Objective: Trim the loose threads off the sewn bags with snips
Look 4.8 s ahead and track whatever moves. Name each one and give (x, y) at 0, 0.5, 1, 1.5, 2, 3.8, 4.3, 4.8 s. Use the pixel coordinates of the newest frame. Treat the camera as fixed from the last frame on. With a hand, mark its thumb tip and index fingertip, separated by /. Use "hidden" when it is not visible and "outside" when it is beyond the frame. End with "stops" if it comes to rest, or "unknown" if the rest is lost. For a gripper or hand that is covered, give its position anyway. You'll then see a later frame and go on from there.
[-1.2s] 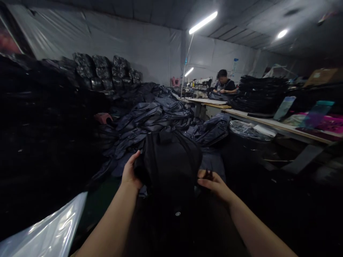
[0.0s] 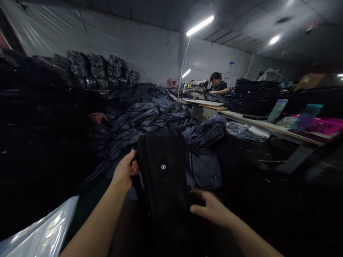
black backpack: (166, 189) (166, 197) (179, 208) (178, 211) (178, 214) (180, 204) (172, 190) (168, 191)
small thread snips: hidden (212, 186) (202, 184) (208, 192) (216, 201) hidden (173, 162) (176, 162)
left hand: (137, 151)/(134, 165) (136, 150)/(132, 157) unknown
right hand: (193, 201)/(189, 191) (200, 194)/(206, 202) (200, 169)/(199, 180) (197, 199)/(196, 187) (212, 202)/(209, 198) (192, 241)/(192, 243) (168, 172)/(172, 165) (168, 166)/(174, 170)

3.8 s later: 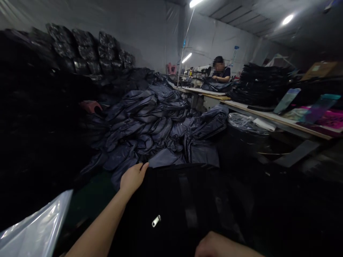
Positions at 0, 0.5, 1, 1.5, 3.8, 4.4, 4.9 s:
black backpack: (182, 211) (175, 201) (169, 203) (164, 209) (176, 211) (173, 209) (172, 218)
small thread snips: hidden (175, 163) (179, 162) (172, 164) (209, 161) (217, 175) outside
left hand: (148, 164)/(144, 173) (145, 161)/(135, 176) (139, 200)/(151, 199) unknown
right hand: outside (169, 177)/(174, 166) (169, 168)/(176, 171) (163, 171)/(170, 173) (205, 167)/(206, 162) (211, 178)/(210, 173) outside

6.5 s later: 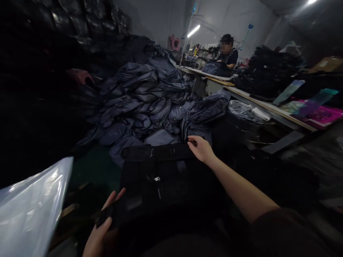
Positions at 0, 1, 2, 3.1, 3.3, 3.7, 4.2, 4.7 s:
black backpack: (169, 186) (166, 179) (169, 177) stops
small thread snips: (192, 141) (159, 154) (157, 160) (152, 158) (152, 159) (152, 157) (153, 151) (149, 157)
left hand: (111, 209)/(116, 191) (125, 189)/(127, 175) (149, 167)/(146, 163) (145, 163)/(146, 164) (145, 161)/(146, 164) (125, 156)/(123, 156) (142, 160)/(141, 161) (137, 161)/(137, 162)
right hand: (189, 143)/(188, 138) (156, 155)/(159, 156) (155, 164)/(155, 161) (153, 160)/(154, 157) (152, 162)/(153, 159) (150, 160)/(151, 158) (150, 154)/(152, 152) (148, 160)/(149, 156)

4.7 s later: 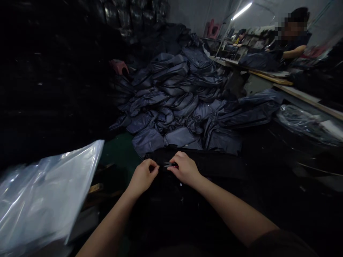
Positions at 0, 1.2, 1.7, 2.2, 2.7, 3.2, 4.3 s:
black backpack: (190, 195) (191, 193) (191, 193) (192, 199) (192, 202) (192, 204) (192, 205)
small thread snips: (170, 165) (166, 160) (175, 155) (172, 158) (165, 222) (159, 225) (164, 212)
left hand: (158, 167)/(157, 168) (127, 161)/(123, 158) (127, 170)/(127, 169) (150, 230)/(155, 222) (150, 230)/(151, 232) (120, 199)/(119, 193) (128, 205)/(133, 195)
right hand: (169, 168)/(170, 164) (165, 162)/(167, 159) (169, 158)/(171, 155) (167, 162)/(169, 158) (166, 230)/(164, 220) (158, 235)/(159, 224) (170, 215)/(158, 208)

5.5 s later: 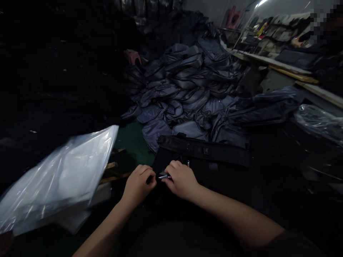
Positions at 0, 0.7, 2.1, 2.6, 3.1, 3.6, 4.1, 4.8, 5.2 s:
black backpack: (201, 180) (200, 179) (207, 181) (208, 180) (206, 176) (206, 176) (203, 172) stops
small thread snips: (165, 176) (170, 165) (236, 160) (224, 173) (237, 165) (239, 166) (233, 163) (213, 158) (209, 154)
left hand: (153, 176)/(155, 178) (147, 165)/(146, 163) (195, 181)/(192, 179) (195, 179)/(190, 177) (183, 166)/(179, 165) (165, 143)/(162, 140) (168, 133)/(165, 130) (163, 136)/(160, 130) (163, 137)/(159, 131)
right hand: (164, 180)/(167, 175) (167, 166)/(169, 163) (232, 162)/(228, 157) (220, 174)/(211, 169) (229, 166)/(224, 164) (233, 162)/(243, 150) (229, 162)/(232, 152) (215, 159)/(215, 150) (210, 155)/(212, 147)

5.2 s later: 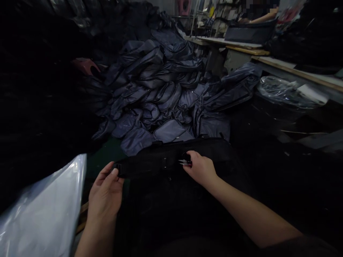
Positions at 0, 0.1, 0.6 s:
small thread snips: (185, 163) (189, 159) (200, 153)
left hand: (118, 169)/(112, 162) (119, 169)/(113, 163) (124, 167)/(119, 164)
right hand: (187, 164)/(187, 154) (190, 161)/(189, 156) (195, 157)/(194, 156)

